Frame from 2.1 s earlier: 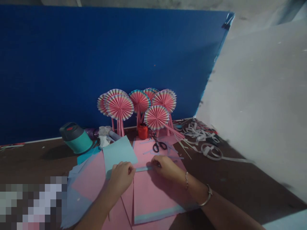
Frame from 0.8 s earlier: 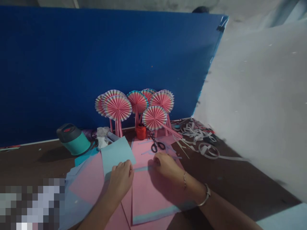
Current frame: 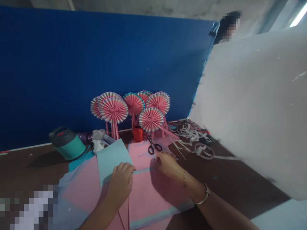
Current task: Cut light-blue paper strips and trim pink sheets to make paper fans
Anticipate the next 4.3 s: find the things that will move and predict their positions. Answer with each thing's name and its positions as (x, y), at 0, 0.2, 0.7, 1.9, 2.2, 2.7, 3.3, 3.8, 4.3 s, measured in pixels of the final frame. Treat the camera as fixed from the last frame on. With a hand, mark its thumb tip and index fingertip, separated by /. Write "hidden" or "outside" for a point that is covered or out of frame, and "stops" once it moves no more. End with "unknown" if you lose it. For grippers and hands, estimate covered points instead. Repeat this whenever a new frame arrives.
light-blue paper sheet: (114, 160) (114, 160) (114, 160) (115, 158) (121, 158) (120, 158) (122, 163) (117, 152) (118, 151)
black-handled scissors: (153, 145) (153, 145) (153, 145) (153, 145) (150, 146) (155, 147) (158, 151) (159, 146) (152, 161)
light-blue paper strip: (141, 171) (143, 170) (144, 170) (136, 178) stops
left hand: (130, 173)/(136, 173) (145, 183)/(152, 176) (145, 186)/(151, 178) (110, 163)/(106, 155) (107, 163)/(103, 154) (112, 163)/(101, 156) (106, 160)/(108, 159) (106, 155)/(107, 150) (108, 154)/(109, 148)
right hand: (158, 163)/(157, 163) (157, 165)/(154, 163) (164, 158)/(161, 159) (157, 150)/(157, 152) (153, 152)/(150, 149) (156, 151)/(158, 152) (162, 154)/(162, 152) (159, 151)/(156, 143) (149, 170)/(150, 161)

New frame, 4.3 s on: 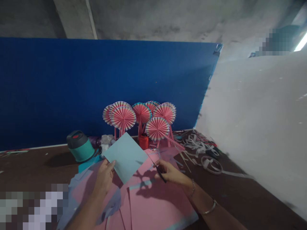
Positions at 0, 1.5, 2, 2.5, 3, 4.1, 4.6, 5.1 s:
light-blue paper sheet: (126, 157) (128, 158) (128, 158) (128, 158) (128, 159) (131, 162) stops
left hand: (116, 159)/(116, 153) (119, 160)/(118, 154) (120, 160)/(118, 154) (120, 160)/(118, 155) (122, 162)/(120, 155) (125, 164)/(125, 158) stops

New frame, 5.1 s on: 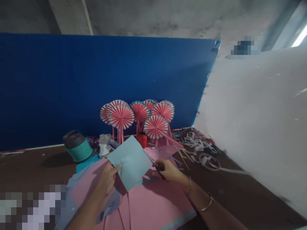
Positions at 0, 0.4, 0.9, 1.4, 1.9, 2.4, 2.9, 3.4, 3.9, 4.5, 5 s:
light-blue paper sheet: (130, 162) (130, 163) (133, 166) (133, 166) (134, 167) (134, 167) (134, 166) (134, 168) (137, 171) (137, 170) (139, 173)
left hand: (124, 164)/(124, 157) (123, 163)/(124, 156) (127, 166)/(128, 158) (127, 166)/(128, 156) (127, 167)/(128, 158) (127, 167)/(128, 158) (128, 167)/(128, 158) (128, 167)/(129, 158) (131, 170)/(132, 163) (130, 169)/(132, 161) (132, 171)/(134, 164)

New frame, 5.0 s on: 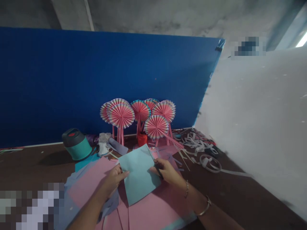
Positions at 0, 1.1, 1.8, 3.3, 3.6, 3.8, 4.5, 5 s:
light-blue paper sheet: (139, 173) (141, 175) (142, 178) (139, 176) (117, 166) (113, 166) (117, 171) (117, 171)
black-handled scissors: (156, 165) (157, 165) (158, 164) (159, 162) (167, 157) (174, 156) stops
left hand: (132, 171)/(134, 164) (134, 172)/(135, 165) (134, 175)/(136, 168) (130, 170)/(131, 163) (108, 164)/(108, 157) (101, 165)/(96, 153) (154, 206)/(157, 205) (152, 204)/(155, 206)
right hand: (149, 170)/(154, 169) (149, 169)/(154, 168) (150, 167)/(156, 168) (150, 168)/(155, 166) (160, 161)/(164, 158) (174, 159)/(173, 155) (167, 157)/(167, 160) (159, 162)/(159, 162)

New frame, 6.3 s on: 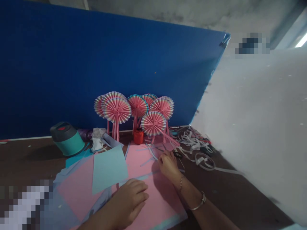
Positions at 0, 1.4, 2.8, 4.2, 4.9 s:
light-blue paper strip: (141, 178) (141, 178) (141, 178) (122, 178) (123, 181)
short light-blue paper strip: (153, 154) (151, 172) (170, 161) hidden (152, 173)
left hand: (145, 202)/(150, 203) (144, 200)/(148, 202) (145, 197)/(149, 196) (145, 189)/(149, 191) (143, 187)/(148, 185)
right hand: (161, 160)/(160, 162) (151, 171)/(153, 173) (172, 150)/(173, 154) (158, 177)/(152, 177) (160, 170)/(160, 173)

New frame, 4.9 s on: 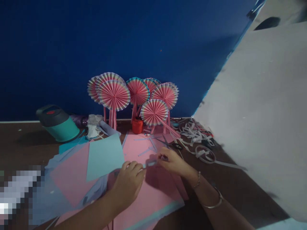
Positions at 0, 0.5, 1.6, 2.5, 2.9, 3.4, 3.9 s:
right hand: (159, 161)/(158, 164) (157, 163)/(156, 167) (157, 162)/(157, 167) (159, 162)/(159, 166) (162, 162)/(161, 166) (168, 161)/(169, 164) (168, 158)/(171, 163)

